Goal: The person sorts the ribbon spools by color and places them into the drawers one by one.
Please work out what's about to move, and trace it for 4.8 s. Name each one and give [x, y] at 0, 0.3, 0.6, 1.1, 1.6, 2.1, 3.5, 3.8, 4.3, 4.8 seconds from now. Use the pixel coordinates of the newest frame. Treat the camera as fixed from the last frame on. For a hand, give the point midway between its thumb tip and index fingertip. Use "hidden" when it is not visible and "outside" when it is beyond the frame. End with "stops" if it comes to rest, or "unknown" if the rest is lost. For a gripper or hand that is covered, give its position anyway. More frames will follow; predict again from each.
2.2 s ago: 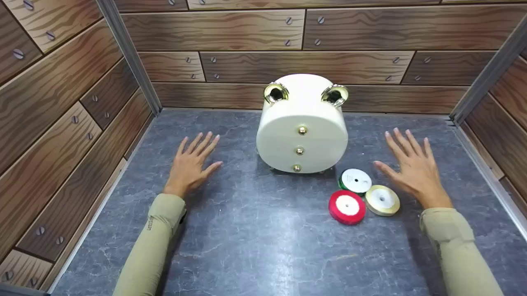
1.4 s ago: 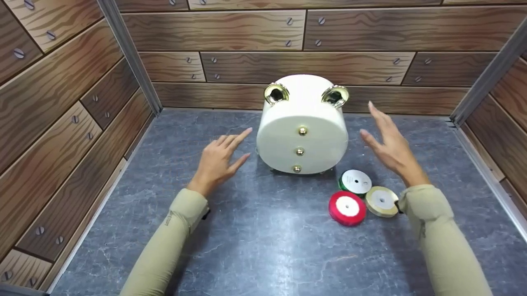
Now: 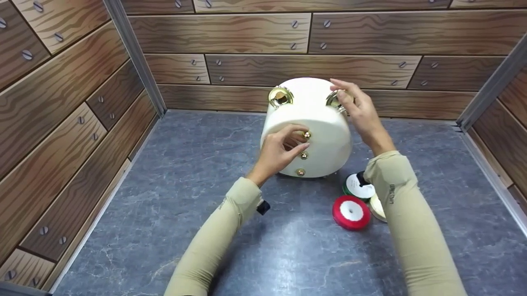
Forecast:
cream arched-front drawer with gold knob: [309, 131] [310, 131] [309, 131] [309, 131] [310, 131] [311, 132] [309, 140] [308, 141] [309, 144] [309, 146]
left hand: [315, 142] [316, 140] [316, 140] [316, 140] [317, 140] [316, 143] [314, 154] [314, 156] [314, 160] [315, 165]
right hand: [340, 92] [339, 95] [339, 96] [333, 105] stops

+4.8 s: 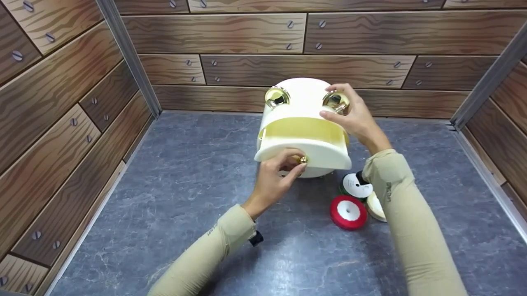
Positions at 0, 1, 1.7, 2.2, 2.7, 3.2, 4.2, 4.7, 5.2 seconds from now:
green ribbon spool: [357, 186] [357, 186] [357, 186] [357, 186] [357, 186] [355, 185] [359, 182] [369, 172] [375, 158]
right hand: [329, 107] [329, 106] [357, 113] [361, 163] [361, 184] [360, 189] [364, 184] [371, 175] [380, 162]

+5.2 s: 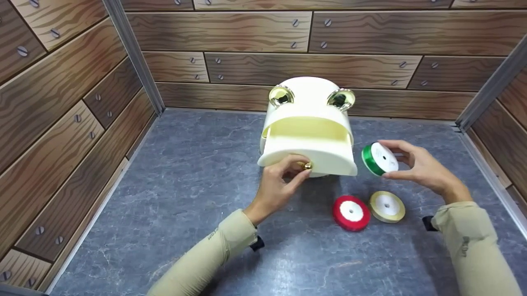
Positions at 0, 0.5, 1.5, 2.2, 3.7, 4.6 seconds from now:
green ribbon spool: [380, 159] [375, 149] [342, 136] [335, 137] [321, 144] [321, 144]
right hand: [384, 163] [381, 153] [348, 140] [341, 143] [340, 149] [356, 109]

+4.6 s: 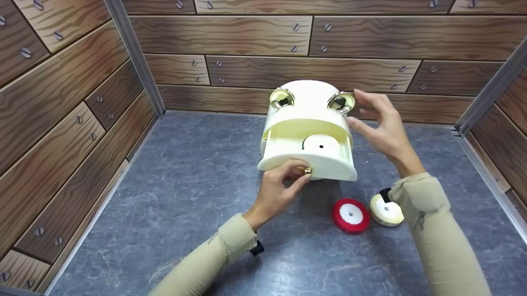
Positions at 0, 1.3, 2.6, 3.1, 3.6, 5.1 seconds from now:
cream arched-front drawer with gold knob: [308, 156] [308, 152] [311, 139] [311, 136] stops
green ribbon spool: [321, 146] [321, 141] [320, 126] hidden hidden hidden
left hand: [316, 175] [316, 170] [317, 152] [318, 148] [318, 144] [314, 143]

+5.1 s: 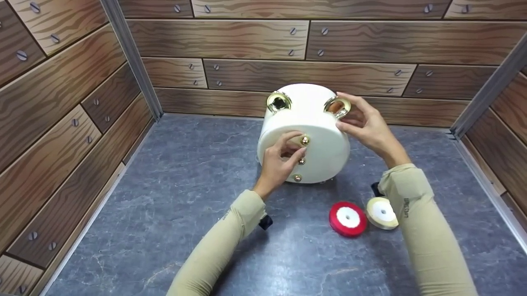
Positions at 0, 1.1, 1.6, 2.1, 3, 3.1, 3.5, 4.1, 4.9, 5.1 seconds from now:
cream rectangular drawer with gold knob: [305, 159] [305, 159] [305, 159] [305, 161] [305, 163] [305, 164] [305, 166] [304, 169] [304, 174] [304, 175]
left hand: [310, 146] [311, 166] [310, 165] [310, 167] [310, 171] [310, 172] [310, 175] [310, 183] [311, 192] [311, 194]

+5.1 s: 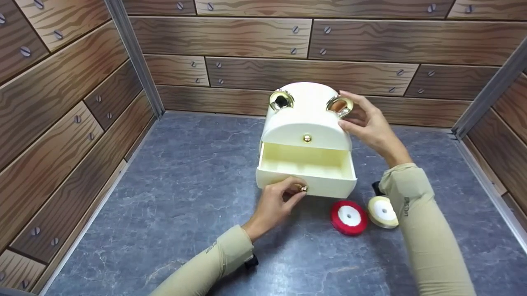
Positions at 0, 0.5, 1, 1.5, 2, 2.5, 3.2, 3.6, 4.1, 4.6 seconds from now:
left hand: [313, 192] [313, 196] [313, 200] stops
right hand: [345, 113] [344, 113] [345, 113] [345, 112] [344, 112] [347, 112] [377, 148] [383, 194] [384, 214] [385, 214]

